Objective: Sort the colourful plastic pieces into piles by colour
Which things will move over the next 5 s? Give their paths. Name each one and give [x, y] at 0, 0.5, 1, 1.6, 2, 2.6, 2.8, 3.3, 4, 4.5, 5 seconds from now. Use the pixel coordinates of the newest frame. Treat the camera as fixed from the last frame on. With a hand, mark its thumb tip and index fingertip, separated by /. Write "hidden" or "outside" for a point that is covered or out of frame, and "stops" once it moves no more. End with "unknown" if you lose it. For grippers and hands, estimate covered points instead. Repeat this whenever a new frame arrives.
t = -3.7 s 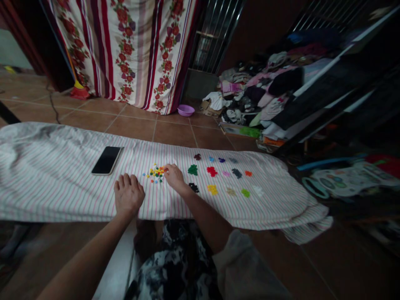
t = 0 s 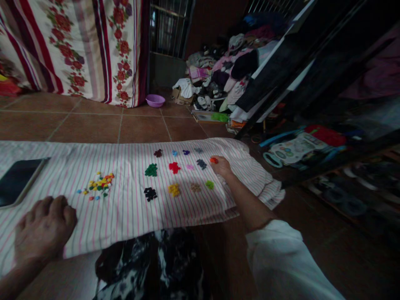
small light blue plastic piece: [79, 192] [79, 192] [79, 192] [77, 190] [76, 188] [137, 159] [172, 152] [177, 150] hidden hidden hidden
right hand: [212, 163]/[211, 158] [219, 159]/[214, 155] [161, 168]/[154, 166] [80, 190]/[79, 192] [80, 189]/[78, 192] [141, 163]/[135, 160] [174, 154]/[170, 151] [179, 151]/[174, 149] [179, 154]/[173, 148] [148, 161]/[142, 159] [99, 199]/[96, 196]

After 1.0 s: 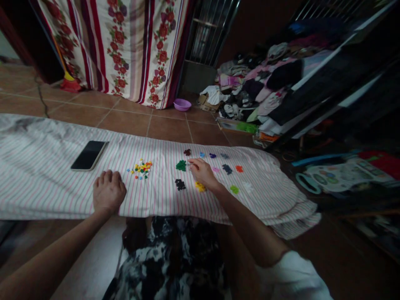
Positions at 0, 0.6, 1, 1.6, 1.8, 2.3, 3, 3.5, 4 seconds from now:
small light blue plastic piece: [129, 170] [127, 169] [126, 168] [173, 154] [201, 153] [204, 153] hidden hidden hidden
right hand: [192, 166]/[186, 162] [131, 170]/[129, 172] [129, 170]/[127, 172] [176, 158]/[171, 155] [204, 156]/[199, 152] [206, 154]/[202, 151] [206, 156]/[201, 151] [181, 157]/[176, 155] [142, 181]/[139, 178]

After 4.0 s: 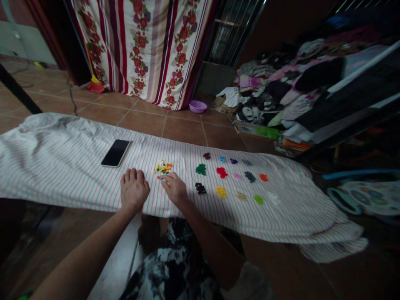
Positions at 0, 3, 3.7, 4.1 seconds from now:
small light blue plastic piece: [162, 178] [225, 158] hidden hidden
right hand: [163, 182]/[159, 178] [226, 164]/[223, 156] [229, 166]/[225, 159] [239, 171]/[232, 167]

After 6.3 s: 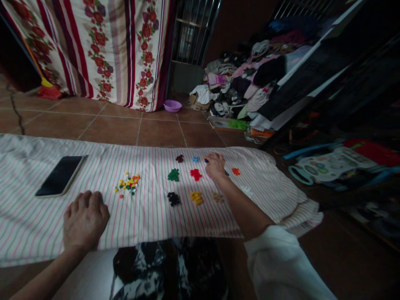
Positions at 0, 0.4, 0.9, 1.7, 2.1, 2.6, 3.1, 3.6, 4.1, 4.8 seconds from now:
right hand: [210, 165]/[203, 160] [200, 160]/[193, 157] [180, 164]/[180, 156] [174, 162]/[171, 158] [174, 161]/[172, 155] [180, 160]/[177, 153] [198, 165]/[198, 158] [192, 164]/[191, 158] [192, 163]/[190, 156] [200, 164]/[195, 158]

